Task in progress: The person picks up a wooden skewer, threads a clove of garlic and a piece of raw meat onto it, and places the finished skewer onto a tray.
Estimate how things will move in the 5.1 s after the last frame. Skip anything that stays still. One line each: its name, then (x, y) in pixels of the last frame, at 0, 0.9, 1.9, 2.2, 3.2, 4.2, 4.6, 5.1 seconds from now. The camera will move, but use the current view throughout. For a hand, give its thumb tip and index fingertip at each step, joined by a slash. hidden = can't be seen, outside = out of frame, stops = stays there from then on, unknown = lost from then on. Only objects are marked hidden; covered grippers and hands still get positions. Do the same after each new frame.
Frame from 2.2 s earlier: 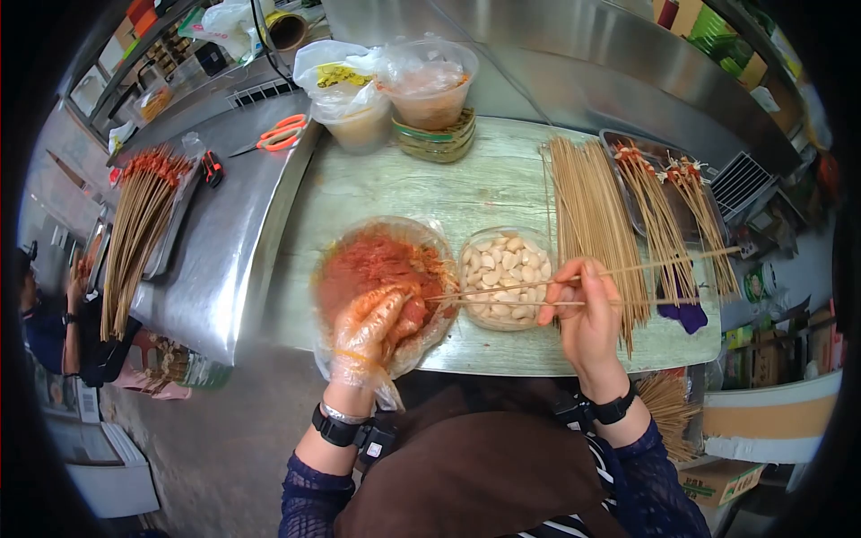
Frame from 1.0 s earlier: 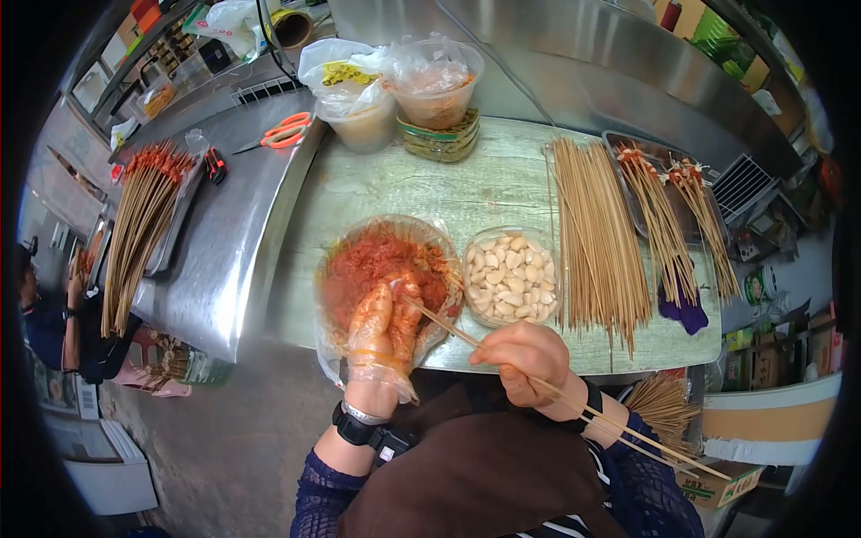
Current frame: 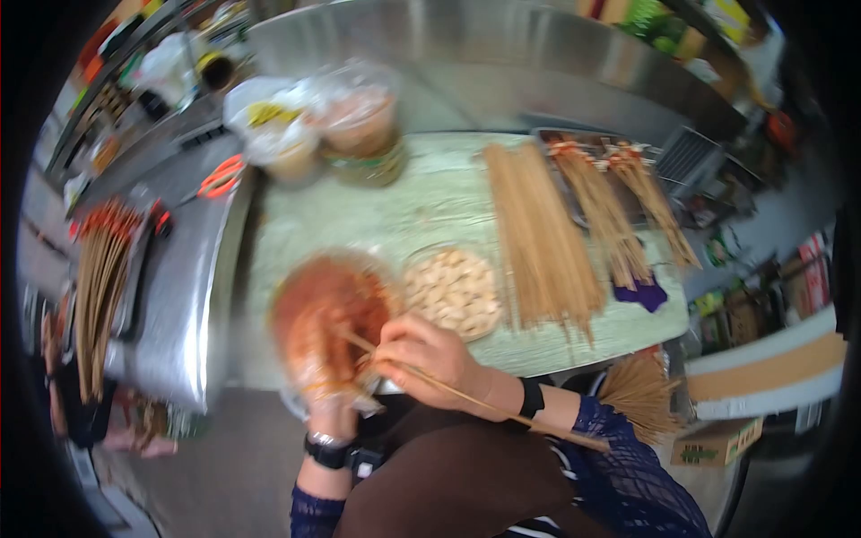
pair of wooden skewers: hidden hidden (573, 223) (562, 263) (549, 304) (601, 308) (599, 316) (548, 359)
left hand: (313, 322)/(317, 307) (296, 325)/(289, 305) (269, 326)/(267, 306) (291, 338)/(287, 330) (293, 331)/(290, 321) (342, 323)/(337, 310) stops
right hand: (386, 365)/(383, 353) (574, 180)/(564, 182) (587, 202)/(578, 202) (563, 249)/(549, 246) (543, 282)/(512, 288) (517, 287)/(502, 297) (517, 293)/(504, 299) (486, 325)/(486, 318)

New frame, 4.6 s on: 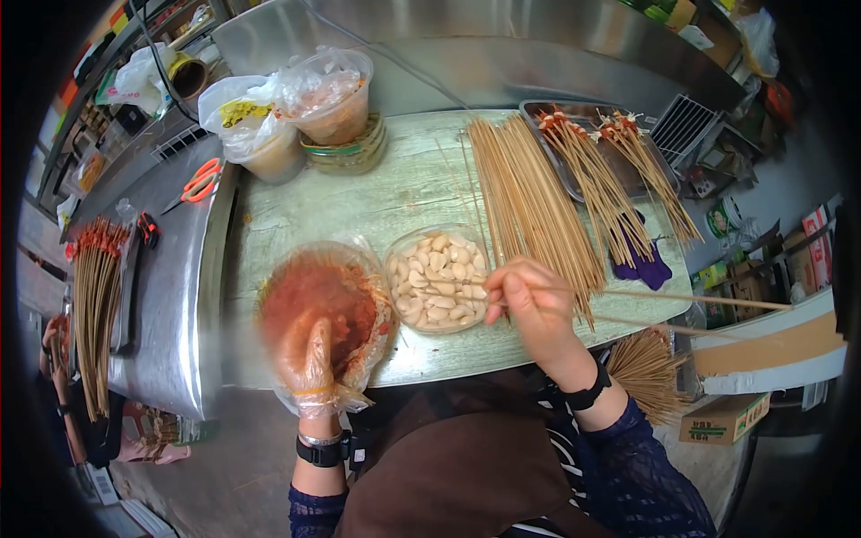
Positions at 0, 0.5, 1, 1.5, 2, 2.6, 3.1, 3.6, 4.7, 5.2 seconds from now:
pair of wooden skewers: (595, 304) (541, 352) (489, 282) (495, 323) (500, 357) (495, 402) (485, 420) (460, 414) (618, 188) hidden
peeled garlic clove: hidden (414, 271) (356, 349) (310, 314) (307, 314) (305, 314) (306, 311) (295, 313) hidden hidden
piece of raw red meat: hidden hidden (367, 363) (332, 317) (330, 318) (324, 320) (319, 320) (306, 323) (552, 95) hidden
left hand: (324, 322)/(319, 310) (322, 324)/(318, 312) (337, 348)/(356, 330) (308, 325)/(310, 309) (307, 326)/(309, 309) (306, 327)/(311, 312) (305, 326)/(309, 311) (294, 332)/(289, 311) (277, 328)/(264, 303) (285, 327)/(275, 305)
right hand: (503, 281)/(490, 288) (471, 318)/(472, 310) (485, 252)/(460, 281) (479, 302)/(447, 318) (437, 339)/(420, 343) (416, 390)/(405, 373) (396, 399)/(389, 382) (380, 382)/(355, 366) (620, 167)/(603, 154) (570, 153)/(560, 152)

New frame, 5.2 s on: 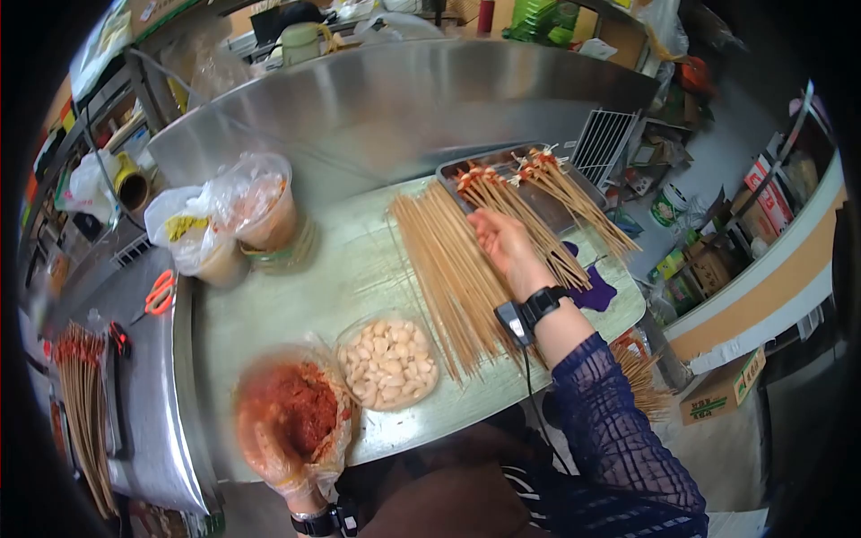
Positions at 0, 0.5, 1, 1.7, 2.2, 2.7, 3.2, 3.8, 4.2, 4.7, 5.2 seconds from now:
pair of wooden skewers: hidden hidden (458, 255) (478, 355) (491, 363) (496, 362) (502, 365) (506, 355) (505, 357) (411, 364) (421, 367)
piece of raw red meat: hidden hidden hidden hidden hidden (282, 450) hidden hidden hidden (320, 441) (313, 429)
left hand: (259, 425)/(247, 407) (261, 426)/(250, 409) (264, 425)/(254, 409) (261, 437)/(257, 430) (309, 432)/(297, 430) (274, 431)/(273, 423) (278, 425)/(275, 418) (274, 422)/(268, 404) (267, 416)/(266, 411) (284, 418)/(290, 406) (293, 431)/(295, 414)
right hand: (485, 212)/(477, 212) (457, 274)/(464, 274) (459, 248)/(459, 256) (412, 367)/(409, 370) (454, 351)/(438, 361) (456, 351)/(441, 362) (459, 353)/(441, 361) (427, 353)/(415, 365) (427, 350)/(415, 362) (404, 340)/(388, 363) (406, 346)/(389, 367)

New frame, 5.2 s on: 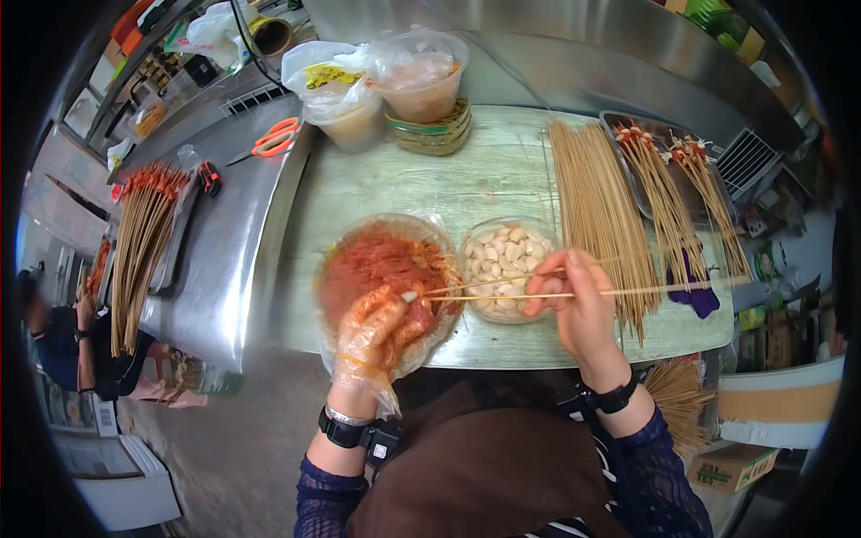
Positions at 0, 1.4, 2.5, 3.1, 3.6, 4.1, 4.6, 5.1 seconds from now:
pair of wooden skewers: (576, 282) (543, 404) (506, 409) (501, 413) (500, 428) (502, 408) (498, 414) (630, 309)
peeled garlic clove: (409, 296) (386, 281) (369, 273) (360, 270) (372, 274) (367, 273) (389, 280) hidden
piece of raw red meat: (420, 312) (394, 289) (374, 283) (367, 280) (378, 284) (374, 282) (395, 288) hidden
left hand: (397, 307)/(404, 290) (377, 294)/(384, 281) (361, 288)/(359, 268) (353, 282)/(352, 263) (364, 288)/(364, 268) (360, 284)/(360, 267) (379, 290)/(378, 271) (352, 280)/(338, 254)
right hand: (571, 254)/(541, 271) (464, 362)/(462, 348) (422, 347)/(426, 340) (408, 345)/(410, 334) (396, 347)/(389, 284) (447, 358)/(428, 342) (437, 347)/(422, 326) (597, 293)/(571, 282)

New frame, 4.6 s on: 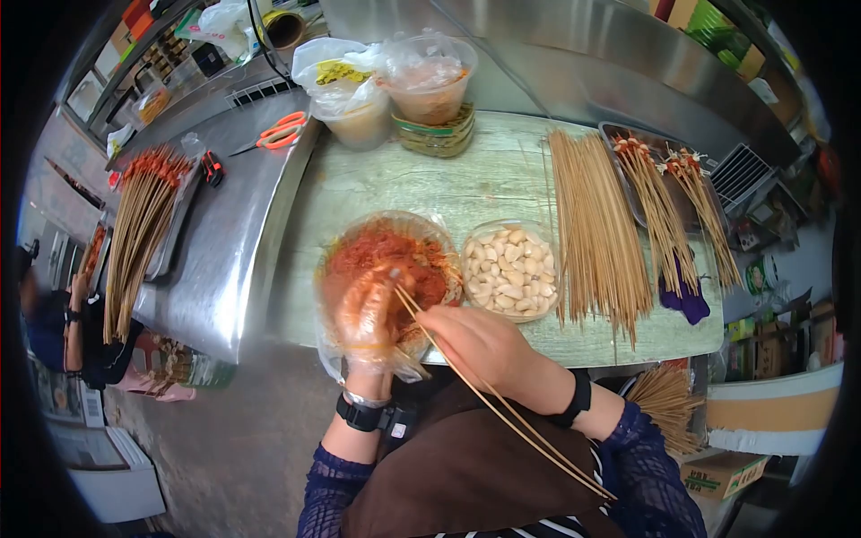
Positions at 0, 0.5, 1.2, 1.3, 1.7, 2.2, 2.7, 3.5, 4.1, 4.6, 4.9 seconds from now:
pair of wooden skewers: (500, 406) (626, 307) hidden hidden hidden hidden hidden hidden hidden hidden hidden
pair of wooden skewers: hidden hidden hidden hidden hidden (636, 210) (630, 276) (624, 301) (631, 303) (628, 307) (652, 309)
left hand: (383, 284)/(382, 265) (357, 273)/(343, 247) (363, 287)/(358, 259) (366, 286)/(361, 258) (369, 288)/(362, 261) (360, 284)/(352, 259) (412, 283)/(412, 267) (362, 265)/(367, 269) (384, 275)/(389, 268) (380, 287)/(380, 273) (379, 289)/(377, 272)
right hand: (441, 340)/(429, 318) (596, 291)/(571, 280) (635, 185)/(625, 188) (595, 208)/(600, 212) (592, 220)/(598, 228) (633, 214)/(625, 216) (618, 259)/(602, 255) (625, 270)/(593, 280) (621, 272)/(590, 277) (617, 275)/(587, 277) (623, 275)/(599, 273)

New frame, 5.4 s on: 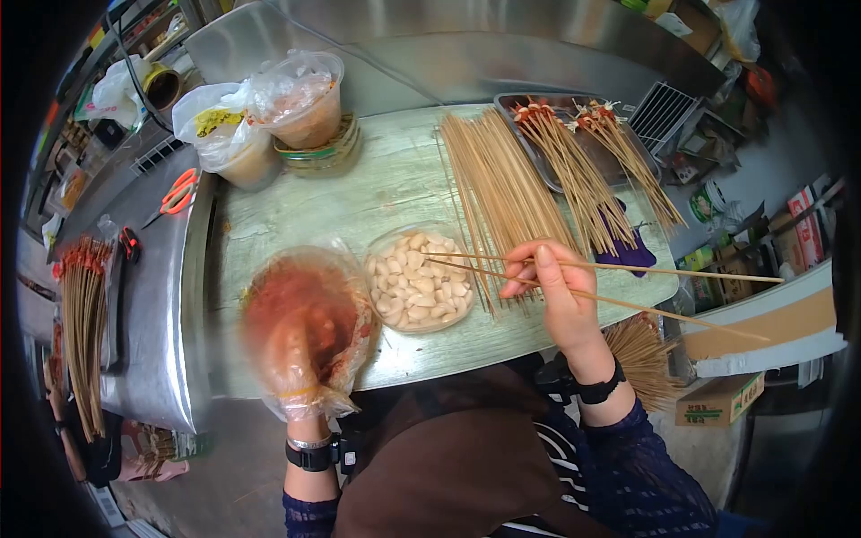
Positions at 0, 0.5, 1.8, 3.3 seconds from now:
pair of wooden skewers: (599, 282) (603, 258) (493, 367) (464, 394)
peeled garlic clove: hidden (437, 267) (294, 317) (281, 317)
piece of raw red meat: (320, 330) (325, 330) (317, 321) (288, 322)
left hand: (304, 328)/(299, 313) (310, 328)/(299, 310) (295, 322)/(300, 307) (285, 328)/(283, 310)
right hand: (539, 249)/(514, 260) (546, 236)/(525, 257) (435, 351)/(421, 348) (377, 369)/(369, 365)

